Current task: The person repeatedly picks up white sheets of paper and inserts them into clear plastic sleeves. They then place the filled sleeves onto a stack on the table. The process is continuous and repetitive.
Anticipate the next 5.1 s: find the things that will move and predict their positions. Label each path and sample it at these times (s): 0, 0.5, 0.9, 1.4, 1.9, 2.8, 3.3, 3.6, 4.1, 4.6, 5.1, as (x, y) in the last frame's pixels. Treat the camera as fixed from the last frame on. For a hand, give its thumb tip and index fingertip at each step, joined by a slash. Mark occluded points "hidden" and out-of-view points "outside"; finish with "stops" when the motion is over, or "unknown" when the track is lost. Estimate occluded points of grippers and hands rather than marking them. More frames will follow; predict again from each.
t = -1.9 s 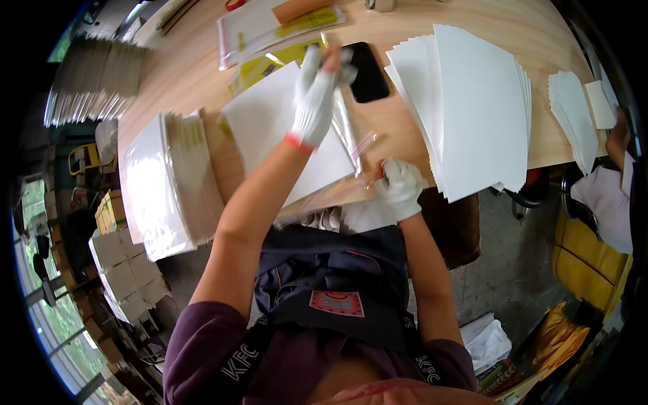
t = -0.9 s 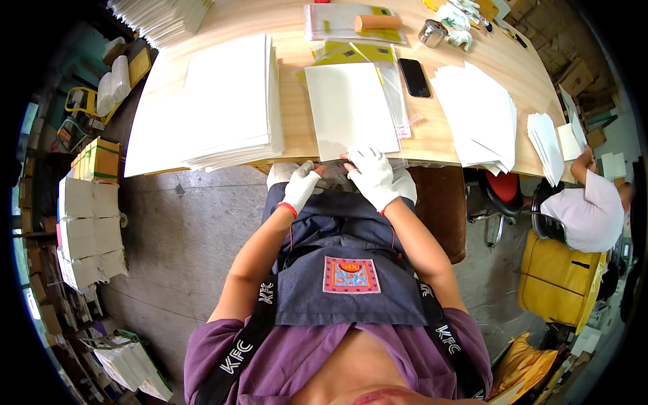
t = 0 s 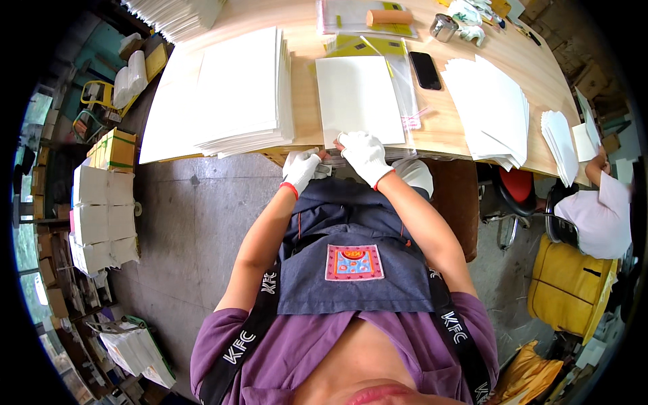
white sheet in clear sleeve: (358, 100) (359, 103) (358, 108) (352, 113) (353, 113) (237, 83) stops
white paper sheet: (498, 106) (498, 106) (498, 106) (498, 106) (498, 106) (498, 106) (498, 106) (501, 111) (502, 125) (503, 121) (425, 169)
clear plastic sleeve with yellow header: hidden hidden hidden hidden hidden (344, 149) (351, 129) (363, 100) (362, 101) (348, 86) (345, 83)
thin adhesive backing strip: hidden (339, 160) (451, 220) hidden hidden hidden hidden hidden hidden hidden hidden
left hand: (322, 153)/(326, 156) (319, 154)/(323, 158) (308, 166)/(312, 155) (314, 167)/(316, 161) (316, 148)/(314, 146) (294, 174)/(289, 160) (346, 122)/(342, 109) (348, 76)/(348, 72) (360, 85)/(358, 58) (357, 128)/(363, 110) (347, 127)/(348, 117)
right hand: (338, 150)/(338, 143) (341, 161)/(344, 159) (447, 225)/(451, 228) (387, 163)/(392, 155) (396, 158)/(397, 167) (371, 169)/(375, 165) (455, 150)/(459, 145) (474, 135)/(476, 129) (468, 185)/(476, 188) (510, 166)/(504, 165) (481, 187)/(468, 175)

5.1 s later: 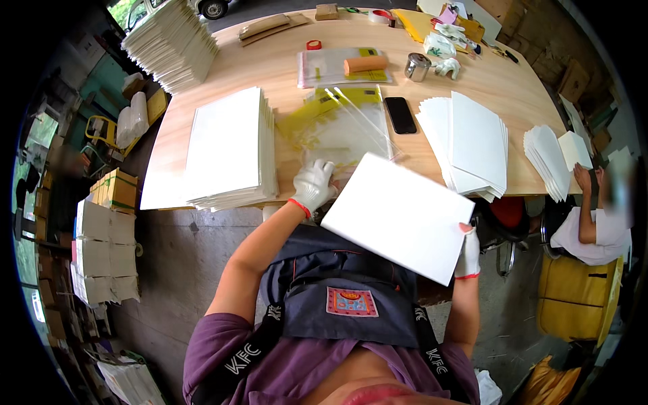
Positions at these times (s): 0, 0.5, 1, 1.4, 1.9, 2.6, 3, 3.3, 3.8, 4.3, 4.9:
white paper sheet: (399, 216) (388, 218) (380, 199) (374, 200) (365, 175) (357, 156) (355, 163) (355, 160) (348, 170) (223, 134) (227, 145)
clear plastic sleeve with yellow header: (324, 137) (325, 141) (332, 135) (335, 136) (362, 165) (357, 156) (355, 163) (355, 160) (348, 171) (223, 134) (227, 145)
thin adhesive backing strip: hidden hidden hidden hidden hidden (371, 208) (452, 243) hidden hidden hidden hidden
left hand: (328, 180)/(329, 170) (322, 188)/(327, 176) (308, 175)/(321, 163) (328, 186)/(314, 175) (357, 226)/(360, 222) (324, 213)/(330, 213) (313, 217)/(314, 212) (322, 218)/(326, 210) (309, 213)/(308, 208) (178, 191)/(180, 181) (246, 237)/(245, 228)
right hand: (461, 223)/(448, 214) (443, 225)/(434, 218) (425, 226)/(418, 219) (416, 232)/(412, 227) (395, 225)/(390, 220) (332, 214)/(336, 210) (445, 257)/(444, 261) (400, 231)/(402, 214) (395, 206)/(397, 215) (277, 171)/(276, 176) (452, 164)/(457, 158)

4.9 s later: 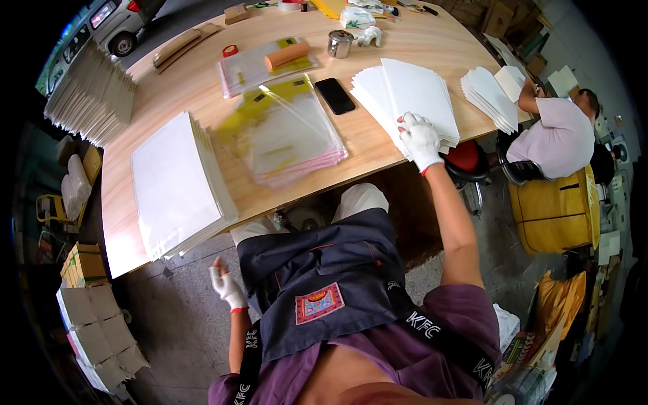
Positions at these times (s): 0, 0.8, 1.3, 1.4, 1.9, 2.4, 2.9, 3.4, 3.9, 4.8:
white paper sheet: (418, 99) (425, 119) (410, 129) (379, 165) (354, 192) (345, 190) (337, 192) (286, 157) (285, 159) (282, 169)
clear plastic sleeve with yellow header: (289, 137) (292, 131) (290, 133) (283, 132) (290, 134) (285, 133) (286, 137) (286, 157) (285, 159) (282, 169)
left hand: (222, 266)/(218, 257) (293, 182)/(292, 167) (278, 179)/(280, 167) (276, 179)/(279, 168) (273, 174)/(277, 163) (268, 184)/(273, 164) (305, 194)/(315, 186) (306, 218)/(310, 216) (277, 221)/(282, 221) (268, 224)/(260, 219)
right hand: (400, 129)/(403, 122) (433, 183)/(427, 193) (442, 163)/(440, 156) (434, 183)/(423, 172) (405, 209)/(397, 204) (392, 208)/(381, 201) (380, 214)/(373, 215) (318, 209)/(310, 211) (306, 216)/(308, 216) (334, 186)/(341, 181)

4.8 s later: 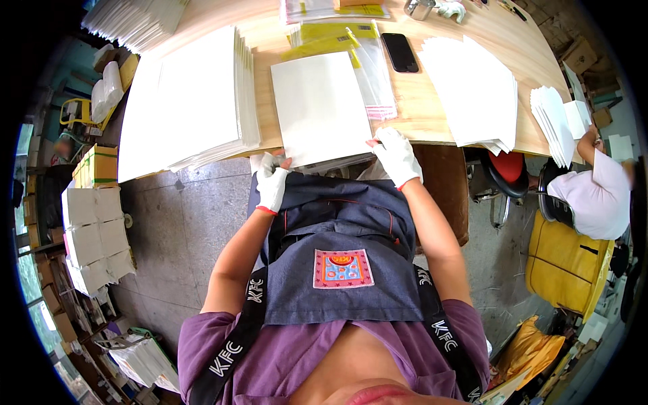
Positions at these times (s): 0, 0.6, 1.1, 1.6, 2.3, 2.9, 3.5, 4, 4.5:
white paper sheet: (321, 108) (233, 83) (187, 96) stops
clear plastic sleeve with yellow header: (321, 108) (232, 83) (187, 96) stops
white paper sheet: (488, 91) (488, 91) (488, 91) (488, 93) (487, 115) (395, 161) (386, 144) (382, 145) (362, 116)
clear plastic sleeve with yellow header: hidden (333, 68) (333, 68) (360, 68) (361, 67) (346, 62) (348, 60) (343, 64) (359, 103)
left hand: (290, 161)/(283, 154) (187, 153)/(186, 137) (228, 192)/(211, 180) (328, 110)/(325, 87) (320, 122)/(324, 106) (303, 116)/(314, 103) (304, 104)/(310, 100) (318, 124)/(301, 106) (353, 164)/(356, 159)
right hand: (371, 143)/(380, 141) (309, 129)/(304, 130) (379, 114)/(379, 108) (458, 113)/(463, 105) (476, 170)/(466, 179) (458, 178)/(448, 170) (430, 183)/(424, 174) (421, 188)/(414, 182) (386, 172)/(380, 164)

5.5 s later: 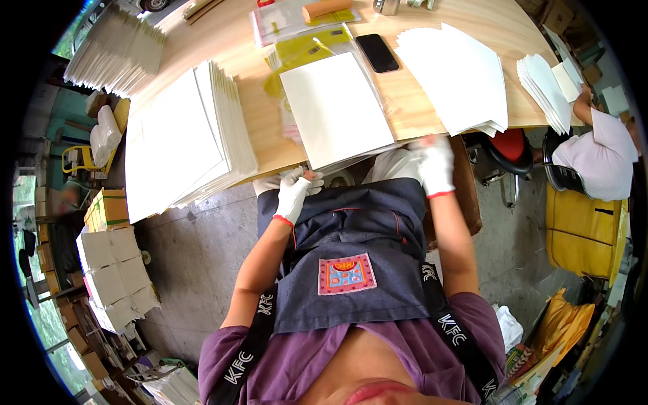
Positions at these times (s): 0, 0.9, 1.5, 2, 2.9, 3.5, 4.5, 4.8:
white paper sheet: (335, 110) (331, 123) (177, 124) (190, 136) stops
clear plastic sleeve with yellow header: (335, 110) (331, 123) (175, 125) (189, 136) stops
white paper sheet: (474, 74) (474, 74) (474, 74) (474, 74) (475, 75) (480, 98) (386, 153) (381, 146)
left hand: (310, 172)/(315, 175) (298, 175)/(295, 169) (159, 197)/(154, 186) (159, 153)/(154, 147) (284, 194)/(287, 182) (313, 135)/(310, 118) (296, 132)/(302, 123) (298, 129)/(308, 115)
right hand: (420, 151)/(420, 150) (387, 150)/(393, 158) (249, 138)/(250, 142) (212, 119)/(230, 93) (447, 99)/(448, 91) (456, 164)/(458, 172) (435, 180)/(427, 171) (423, 180)/(415, 171)

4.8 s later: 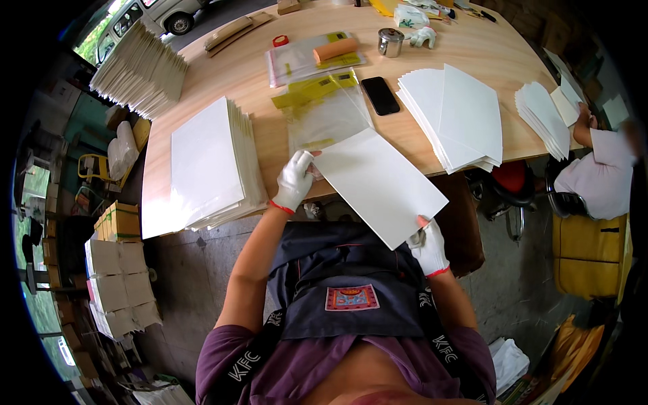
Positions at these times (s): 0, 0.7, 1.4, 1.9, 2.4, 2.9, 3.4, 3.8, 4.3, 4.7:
white paper sheet: (381, 185) (348, 164) (336, 149) (336, 149) (334, 155) (328, 163) (296, 158) (209, 161) (217, 158) (206, 162)
clear plastic sleeve with yellow header: (326, 119) (344, 154) (337, 149) (336, 149) (334, 155) (328, 163) (297, 158) (210, 161) (217, 158) (206, 162)
thin adhesive backing strip: hidden hidden hidden (361, 199) (451, 224) hidden hidden hidden hidden hidden
left hand: (306, 167)/(315, 155) (354, 212)/(356, 207) (308, 212)/(313, 208) (307, 210)/(313, 211) (302, 216)/(305, 216) (303, 219)/(300, 217) (263, 219)/(258, 209) (182, 214)/(177, 205) (186, 216)/(182, 206) (187, 248)/(171, 239)
right hand: (421, 217)/(413, 209) (378, 210)/(372, 206) (322, 220)/(326, 216) (319, 213)/(322, 207) (454, 228)/(458, 223) (371, 205)/(378, 198) (350, 198)/(347, 198) (247, 180)/(256, 187) (288, 171)/(282, 171) (409, 152)/(409, 143)

